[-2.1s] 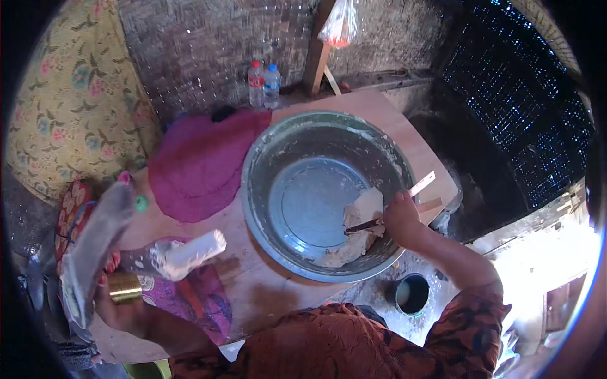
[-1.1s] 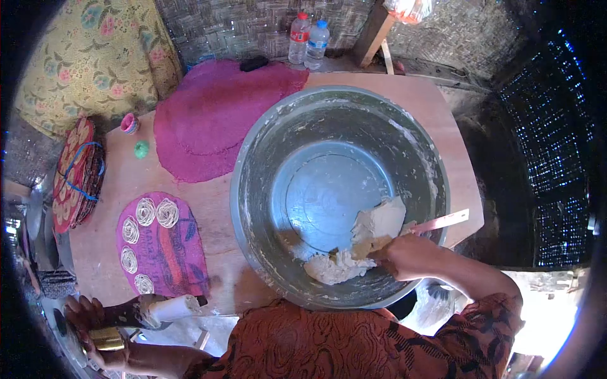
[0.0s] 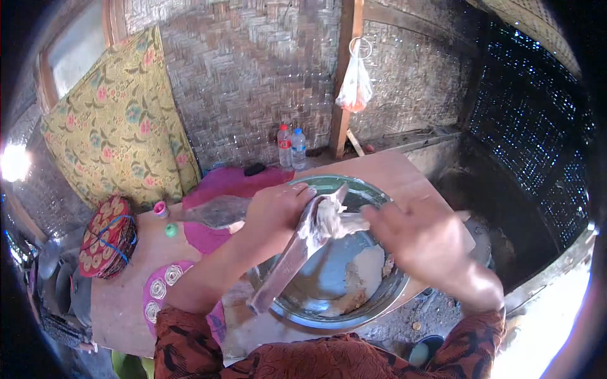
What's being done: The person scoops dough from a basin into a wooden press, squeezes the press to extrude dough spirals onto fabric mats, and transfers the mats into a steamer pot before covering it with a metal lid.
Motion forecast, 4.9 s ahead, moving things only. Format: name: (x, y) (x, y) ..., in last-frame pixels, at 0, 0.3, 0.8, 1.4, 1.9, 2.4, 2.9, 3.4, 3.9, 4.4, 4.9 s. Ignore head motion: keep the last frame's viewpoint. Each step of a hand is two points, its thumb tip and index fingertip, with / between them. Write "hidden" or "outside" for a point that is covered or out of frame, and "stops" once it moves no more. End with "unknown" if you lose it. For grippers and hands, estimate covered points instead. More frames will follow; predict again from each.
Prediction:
wooden press half with brass barrel: (316, 223) (285, 187) (317, 206) (329, 171) (260, 136) (132, 254) (168, 331) (159, 339) (148, 324) (148, 329) (137, 332)
wooden press half with white plunger: (224, 212) (205, 217) (222, 214) (238, 212) (249, 198) (253, 336) (191, 307) (146, 323) (150, 307) (149, 317) (138, 321)
dark wooden spatula: (358, 221) (391, 231) (380, 244) (396, 206) (392, 264) (390, 269) stops
left hand: (318, 221)/(311, 199) (296, 197)/(294, 177) (318, 202)/(320, 182) (340, 176)/(326, 150) (270, 138)/(270, 116) (141, 264)/(151, 254) (169, 334)/(176, 320) (165, 358)/(169, 334) (110, 259)/(126, 257) (122, 277)/(124, 277) (111, 279)/(113, 283)
right hand: (395, 232)/(379, 211) (429, 257)/(423, 227) (414, 266)/(407, 246) (411, 250)/(407, 221) (408, 269)/(397, 256) (295, 309)/(260, 333) (192, 344)/(202, 294) (145, 348)/(162, 325) (178, 330)/(182, 347) (157, 339)/(175, 348) (152, 345)/(168, 359)

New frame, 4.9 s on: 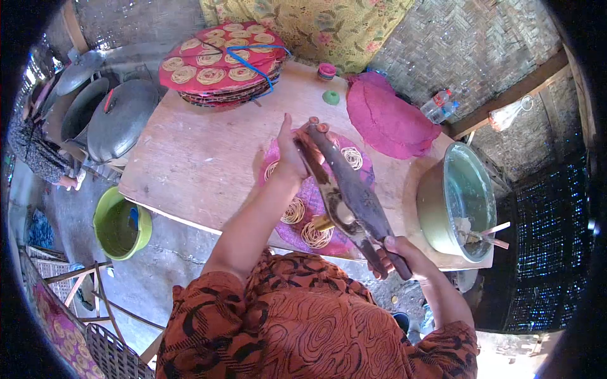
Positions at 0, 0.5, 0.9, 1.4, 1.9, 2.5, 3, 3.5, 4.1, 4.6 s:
wooden press half with brass barrel: (338, 211) (331, 211) (366, 211) (377, 207) (366, 205) (340, 185) (336, 183) (334, 184) (318, 164) (320, 166)
wooden press half with white plunger: (360, 197) (349, 200) (383, 199) (395, 198) (381, 200) (357, 175) (353, 169) (346, 174) (334, 146) (333, 150)
left hand: (285, 114)/(312, 123) (291, 116)/(311, 128) (329, 126)/(348, 138) (339, 123)/(355, 134) (337, 128)/(350, 141) (300, 105)/(310, 116) (295, 97)/(301, 109) (294, 105)/(298, 119) (262, 88)/(271, 98) (262, 90)/(270, 100)
right hand: (390, 236)/(375, 256) (368, 239)/(361, 251) (411, 226)/(394, 243) (419, 228)/(410, 250) (402, 230)/(394, 246) (382, 194)/(376, 219) (381, 192)/(378, 216) (368, 195)/(365, 213) (362, 158)/(367, 188) (363, 164)/(370, 193)

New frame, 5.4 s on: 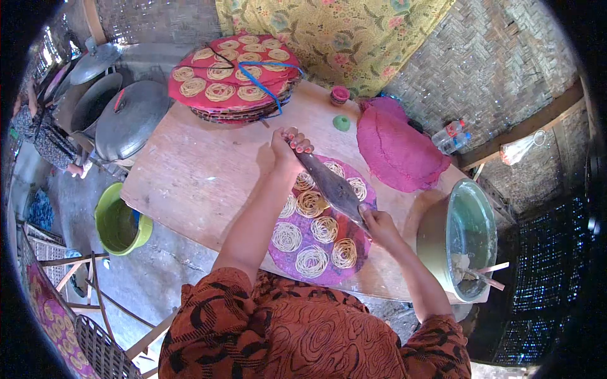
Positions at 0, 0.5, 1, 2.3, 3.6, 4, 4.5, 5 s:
wooden press half with brass barrel: (325, 200) (328, 189) (162, 223) (168, 225) (470, 268) (498, 213) (523, 215) (511, 196)
wooden press half with white plunger: (338, 189) (351, 165) (156, 212) (160, 210) (449, 375) (535, 285) (518, 238) (509, 220)
dark wooden spatula: (486, 279) (486, 279) (486, 279) (486, 279) (486, 279) (486, 279) (486, 279) (472, 298)
pale flat stick: (492, 268) (492, 268) (492, 268) (492, 268) (492, 268) (492, 268) (492, 268) (484, 293)
left hand: (288, 126)/(287, 139) (252, 66)/(315, 61) (178, 216)/(170, 207) (186, 210)/(175, 199) (455, 313)/(462, 306) (496, 238)/(500, 228) (524, 222)/(527, 211) (511, 209)/(518, 205)
right hand: (361, 209)/(365, 227) (391, 215)/(391, 205) (330, 212)/(321, 206) (337, 233)/(329, 228) (448, 358)/(460, 357) (565, 280)/(569, 275) (472, 306)/(476, 296) (475, 286)/(478, 280)

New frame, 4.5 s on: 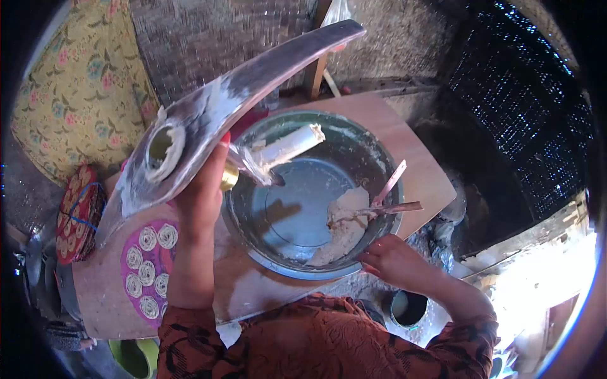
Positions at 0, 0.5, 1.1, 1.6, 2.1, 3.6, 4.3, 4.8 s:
wooden press half with brass barrel: (171, 152) (236, 109) (271, 120) (279, 133) (273, 135) (281, 144) (327, 103) (344, 81)
wooden press half with white plunger: (258, 163) (274, 135) (303, 134) (321, 131) (314, 138) hidden hidden (204, 106)
dark wooden spatula: (391, 208) (378, 249) (356, 214) (347, 231) (313, 221) (328, 215) (449, 175) (447, 110)
pale flat stick: (390, 184) (392, 232) (382, 239) stops
large grey-green basin: (313, 194) (329, 189) stops
lump of pale dough: (345, 226) (345, 226) (323, 232) (320, 229) (314, 236) (320, 234) (331, 239) (331, 239)
left hand: (217, 140)/(209, 117) (268, 116)/(268, 100) (295, 129)/(284, 112) (303, 143)/(299, 119) (298, 145)/(293, 126) (299, 153)/(298, 132) (350, 104)/(338, 93) (376, 88)/(372, 57)
right hand: (367, 274)/(361, 259) (340, 249)/(342, 235) (365, 217)/(359, 209) (368, 229)/(347, 221) (329, 213)/(320, 211) (343, 209)/(331, 210) (477, 180)/(458, 161) (501, 141)/(490, 110)

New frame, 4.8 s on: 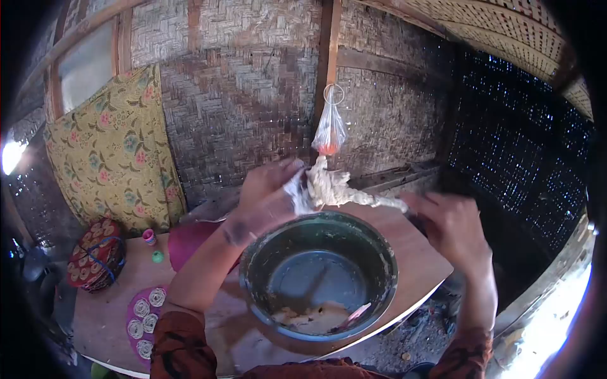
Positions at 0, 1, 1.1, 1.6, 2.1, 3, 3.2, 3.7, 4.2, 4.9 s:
wooden press half with brass barrel: (294, 197) (274, 221) (273, 217) (262, 208) (271, 219) (233, 193) (127, 168) (132, 249) (212, 311) (207, 373)
wooden press half with white plunger: (211, 210) (201, 235) (202, 236) (251, 256) (254, 265) (228, 253) (175, 248) (213, 319) (291, 286) (217, 357)
dark wooden spatula: (389, 202) (358, 219) (354, 226) (370, 227) (394, 250) (326, 264) (338, 295) (350, 304) stops
left hand: (317, 199)/(313, 178) (287, 217)/(278, 202) (290, 219)/(280, 201) (277, 212)/(277, 194) (288, 225)/(288, 211) (259, 199)/(253, 181) (150, 174)/(149, 169) (134, 246)/(142, 253) (230, 312)/(218, 300) outside/(227, 375)
right hand: (426, 216)/(410, 194) (400, 241)/(390, 223) (394, 247)/(387, 231) (411, 248)/(398, 223) (437, 264)/(422, 243) (360, 285)/(341, 268) (354, 291)/(348, 281) (260, 337)/(238, 332) (314, 308)/(285, 329) outside/(225, 343)

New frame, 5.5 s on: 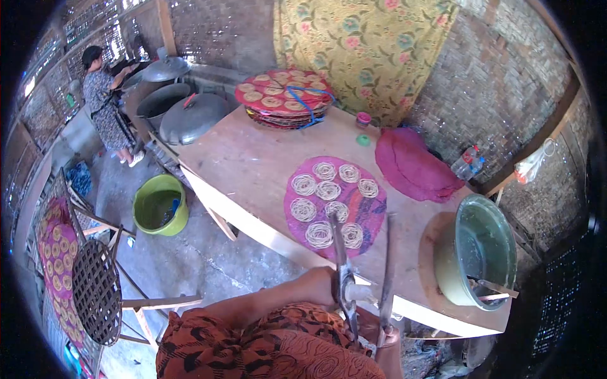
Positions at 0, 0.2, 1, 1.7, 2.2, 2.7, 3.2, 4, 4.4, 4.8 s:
wooden press half with brass barrel: (345, 284) (372, 272) hidden hidden hidden hidden hidden (396, 159) (378, 183) (381, 182)
wooden press half with white plunger: (387, 289) (429, 278) hidden hidden hidden hidden hidden (431, 149) (403, 176) (401, 174)
round purple printed mat: (335, 207) (335, 207) (335, 197) (339, 190) (338, 199) stops
left hand: (347, 301)/(346, 289) (328, 258)/(330, 239) (288, 173)/(284, 172) (376, 223)/(373, 215) (368, 240)/(369, 234) (285, 161)/(285, 153) (279, 167)/(280, 160) (424, 85)/(449, 93) (374, 122)/(389, 129) (365, 126)/(380, 130)
right hand: (397, 327)/(360, 313) (413, 319)/(378, 292) unknown

